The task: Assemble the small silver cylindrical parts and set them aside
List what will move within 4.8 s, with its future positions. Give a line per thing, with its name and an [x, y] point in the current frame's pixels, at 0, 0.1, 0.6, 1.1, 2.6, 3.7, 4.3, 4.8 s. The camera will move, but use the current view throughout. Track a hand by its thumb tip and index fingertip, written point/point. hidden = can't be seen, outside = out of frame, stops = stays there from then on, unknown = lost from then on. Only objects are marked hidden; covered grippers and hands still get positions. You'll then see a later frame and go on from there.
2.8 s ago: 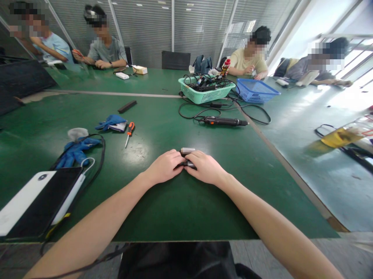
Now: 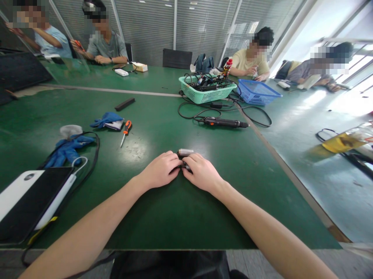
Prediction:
small silver cylindrical part: [185, 165] [185, 165] [186, 166] [186, 166] [180, 164] [181, 164] [212, 162] [251, 152]
left hand: [179, 169]/[183, 168] [179, 169]/[183, 169] [179, 169]/[182, 168] [181, 169]/[180, 169] [174, 166]/[178, 167] stops
right hand: [184, 168]/[183, 166] [184, 168]/[183, 166] [183, 169]/[182, 166] [185, 169]/[182, 167] [182, 167]/[181, 167] [181, 167]/[180, 167] [207, 162]/[204, 163] [252, 152]/[250, 151]

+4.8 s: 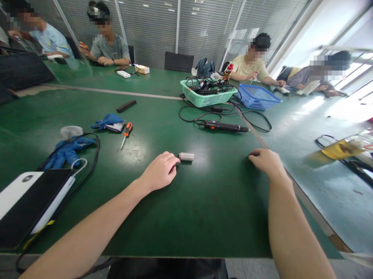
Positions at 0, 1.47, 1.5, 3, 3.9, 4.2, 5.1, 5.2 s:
small silver cylindrical part: [251, 157] [257, 152] [256, 151] [260, 158] stops
small silver cylindrical part: [186, 157] [188, 160] [188, 160] [187, 166] stops
left hand: [174, 167]/[179, 167] [179, 168]/[188, 163] [179, 168]/[188, 163] [181, 167]/[181, 168] stops
right hand: [252, 157]/[250, 156] [254, 154]/[254, 155] [253, 153]/[254, 153] [184, 170]/[182, 166] stops

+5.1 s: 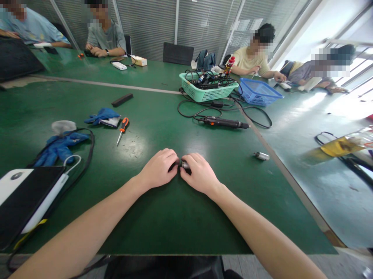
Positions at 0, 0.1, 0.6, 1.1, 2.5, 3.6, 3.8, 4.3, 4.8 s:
small silver cylindrical part: [262, 156] [262, 156] [262, 156] [262, 156] [177, 163] [187, 163] [178, 163] [181, 166] [185, 169]
small silver cylindrical part: [185, 164] [185, 164] [183, 165] [216, 147] hidden [182, 152] stops
left hand: [176, 165]/[177, 166] [176, 165]/[177, 166] [178, 165]/[177, 165] [178, 165]/[177, 165] [177, 166]/[181, 157] [176, 156]/[181, 150] [175, 156]/[181, 149] [173, 159]/[176, 154] [175, 169]/[175, 166]
right hand: [183, 167]/[181, 164] [183, 167]/[181, 164] [182, 168]/[179, 163] [216, 150]/[213, 147] [181, 167]/[178, 161] [197, 163]/[188, 157] [193, 168]/[184, 162] [186, 170]/[181, 164] [185, 174]/[182, 167]

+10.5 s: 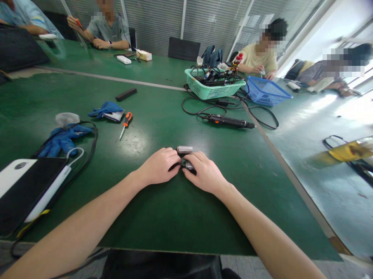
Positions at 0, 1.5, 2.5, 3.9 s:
small silver cylindrical part: [188, 165] [231, 152] [274, 159] [274, 159]
small silver cylindrical part: [185, 150] [185, 150] [186, 155] [189, 160]
left hand: [179, 166]/[179, 167] [179, 161]/[179, 160] [179, 160]/[182, 155] [180, 164]/[182, 160]
right hand: [186, 169]/[183, 162] [230, 155]/[227, 151] [215, 151]/[212, 141] [187, 164]/[183, 155]

